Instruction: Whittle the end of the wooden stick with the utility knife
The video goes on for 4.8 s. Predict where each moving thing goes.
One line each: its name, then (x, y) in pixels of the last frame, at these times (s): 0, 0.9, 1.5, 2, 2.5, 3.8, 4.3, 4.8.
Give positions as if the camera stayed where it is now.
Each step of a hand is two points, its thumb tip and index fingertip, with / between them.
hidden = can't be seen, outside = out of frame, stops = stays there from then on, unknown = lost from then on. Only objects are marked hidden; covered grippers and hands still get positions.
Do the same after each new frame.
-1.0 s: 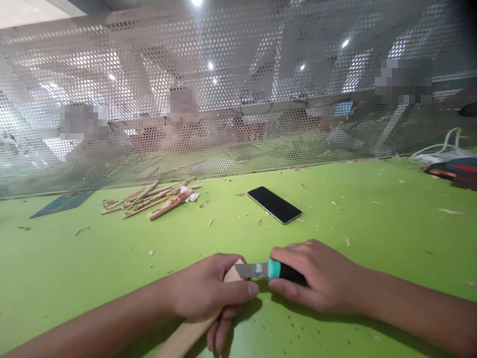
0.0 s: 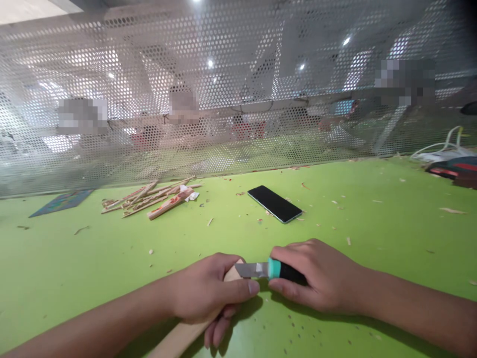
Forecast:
left hand: (268, 286)/(239, 303) (268, 287)/(239, 305) (273, 296)/(242, 304) (271, 292)/(242, 300) (268, 283)/(242, 303) (267, 275)/(238, 308) (266, 273)/(240, 307) (267, 271)/(240, 302)

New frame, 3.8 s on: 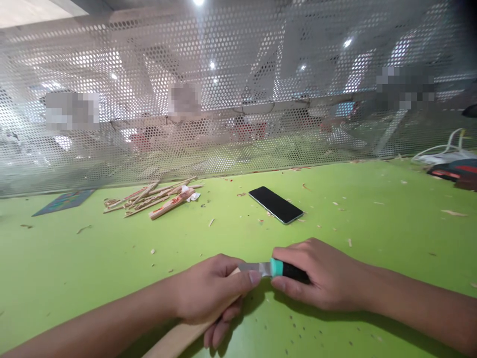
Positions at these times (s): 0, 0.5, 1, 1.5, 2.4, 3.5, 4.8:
left hand: (268, 275)/(240, 308) (268, 273)/(241, 307) (269, 271)/(241, 302) (271, 279)/(242, 303) (268, 282)/(242, 298) stops

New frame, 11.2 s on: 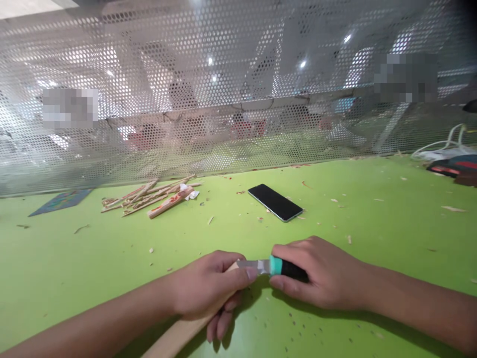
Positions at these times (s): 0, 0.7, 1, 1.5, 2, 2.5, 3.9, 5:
left hand: (268, 270)/(242, 296) (266, 266)/(241, 294) (266, 270)/(242, 300) (265, 265)/(241, 293) (264, 263)/(241, 296) (266, 266)/(240, 299) (264, 268)/(238, 302) (266, 267)/(239, 305)

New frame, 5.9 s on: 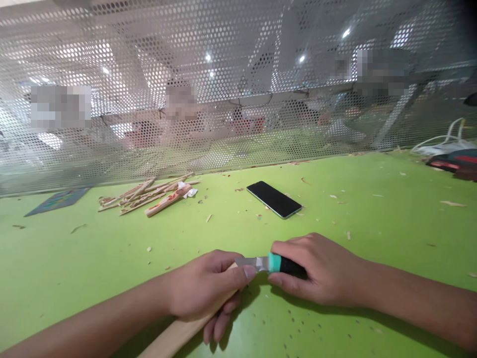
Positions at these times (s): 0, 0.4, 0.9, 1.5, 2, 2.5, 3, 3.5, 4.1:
left hand: (263, 265)/(238, 301) (263, 265)/(238, 301) (265, 269)/(239, 300) (268, 282)/(244, 290) (271, 291)/(243, 295) (272, 282)/(241, 297) (271, 283)/(241, 298) (272, 288)/(244, 298) (270, 282)/(241, 302)

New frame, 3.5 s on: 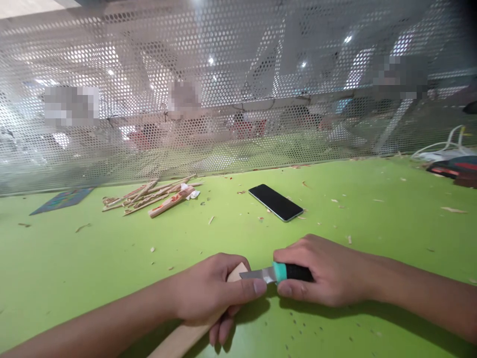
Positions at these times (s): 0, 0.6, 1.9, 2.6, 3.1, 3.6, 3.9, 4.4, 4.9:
left hand: (275, 289)/(246, 299) (273, 284)/(243, 303) (273, 284)/(243, 302) (271, 279)/(243, 302) stops

